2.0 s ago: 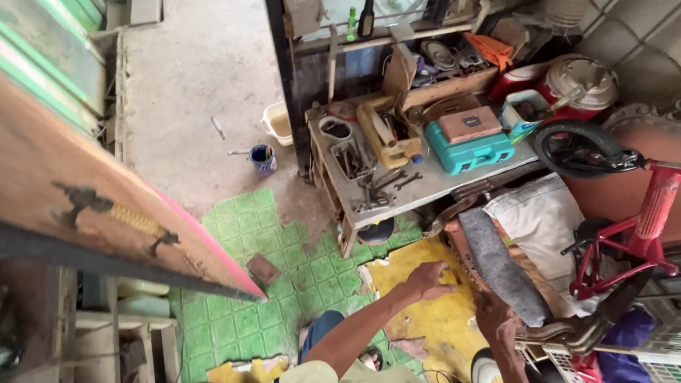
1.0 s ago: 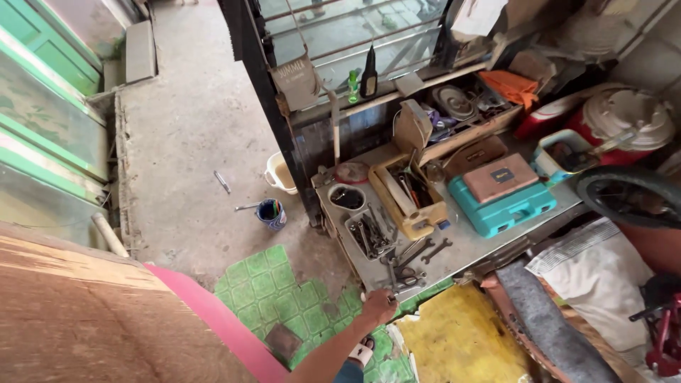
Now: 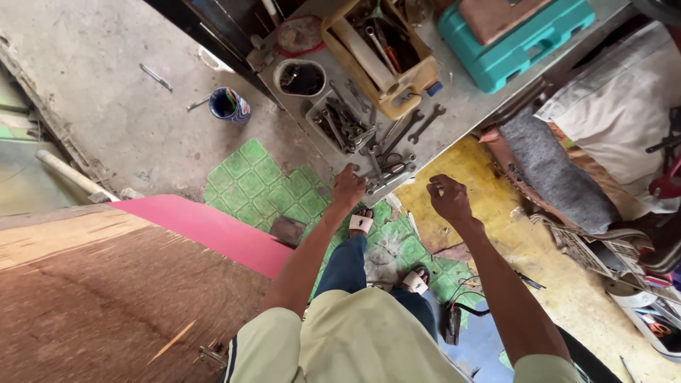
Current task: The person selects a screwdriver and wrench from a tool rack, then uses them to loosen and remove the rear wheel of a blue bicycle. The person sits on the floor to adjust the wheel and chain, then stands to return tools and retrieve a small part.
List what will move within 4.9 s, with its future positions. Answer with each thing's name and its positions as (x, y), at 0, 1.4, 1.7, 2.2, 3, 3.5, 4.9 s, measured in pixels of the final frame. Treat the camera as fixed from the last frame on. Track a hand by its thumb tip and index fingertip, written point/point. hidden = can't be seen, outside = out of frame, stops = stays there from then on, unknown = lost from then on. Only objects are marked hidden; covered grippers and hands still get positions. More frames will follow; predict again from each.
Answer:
small metal bolt-like part: (439, 191) hidden hidden hidden (409, 195) (426, 214) outside
left hand: (368, 175)/(359, 165) (346, 163)/(334, 151) (344, 154)/(328, 141) (339, 146)/(330, 131) (298, 73)/(295, 65) (308, 84)/(304, 84) outside
right hand: (430, 184)/(432, 179) (383, 165)/(382, 152) (371, 164)/(370, 146) (362, 165)/(362, 146) (401, 192)/(407, 173) (421, 214)/(432, 195) outside

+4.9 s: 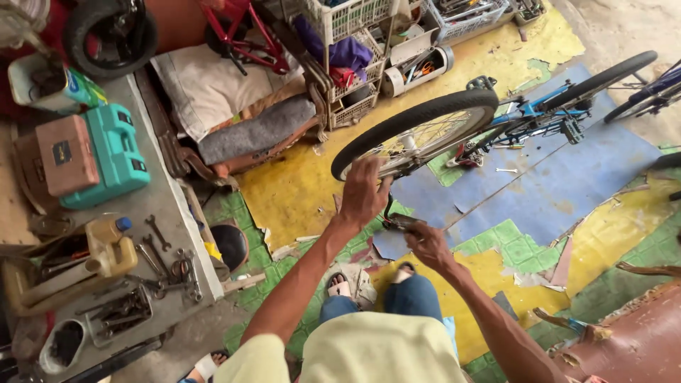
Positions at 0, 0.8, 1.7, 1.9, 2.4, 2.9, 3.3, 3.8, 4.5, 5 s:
small metal bolt-like part: (409, 233) (487, 221) (506, 221) (504, 215) (501, 213) (498, 213) (499, 208) (516, 204) (566, 195) (595, 208)
left hand: (390, 179)/(380, 159) (445, 117)/(438, 92) (435, 121)/(441, 120) (434, 121)/(439, 120) (426, 122)/(429, 125) (438, 127)/(442, 133) (469, 115)/(468, 97) (461, 122)/(444, 93) (468, 128)/(450, 129) (473, 113)/(453, 117)
right hand: (409, 235)/(406, 228) (492, 227)/(490, 223) (513, 225)/(510, 220) (511, 220)/(508, 216) (507, 217)/(504, 214) (505, 218)/(501, 213) (505, 213)/(504, 208) (522, 208)/(520, 205) (572, 199)/(568, 197) (603, 213)/(599, 210)

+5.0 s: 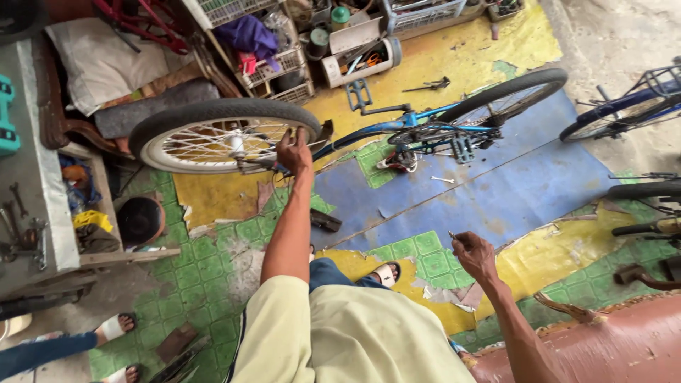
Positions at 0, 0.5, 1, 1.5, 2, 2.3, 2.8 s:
small metal bolt-like part: (451, 235) (475, 239) (505, 209) (543, 173) (600, 145) (650, 138) (646, 113)
left hand: (298, 118)/(288, 120) (344, 149)/(345, 162) (446, 151)/(439, 154) (509, 117)/(496, 120) (544, 84)/(533, 67) (539, 80)/(532, 67) (548, 80)/(538, 73)
right hand: (455, 241)/(457, 238) (479, 244)/(480, 242) (506, 215)/(507, 214) (545, 176)/(545, 176) (606, 148)/(608, 145) (659, 141)/(659, 140) (654, 110)/(650, 108)

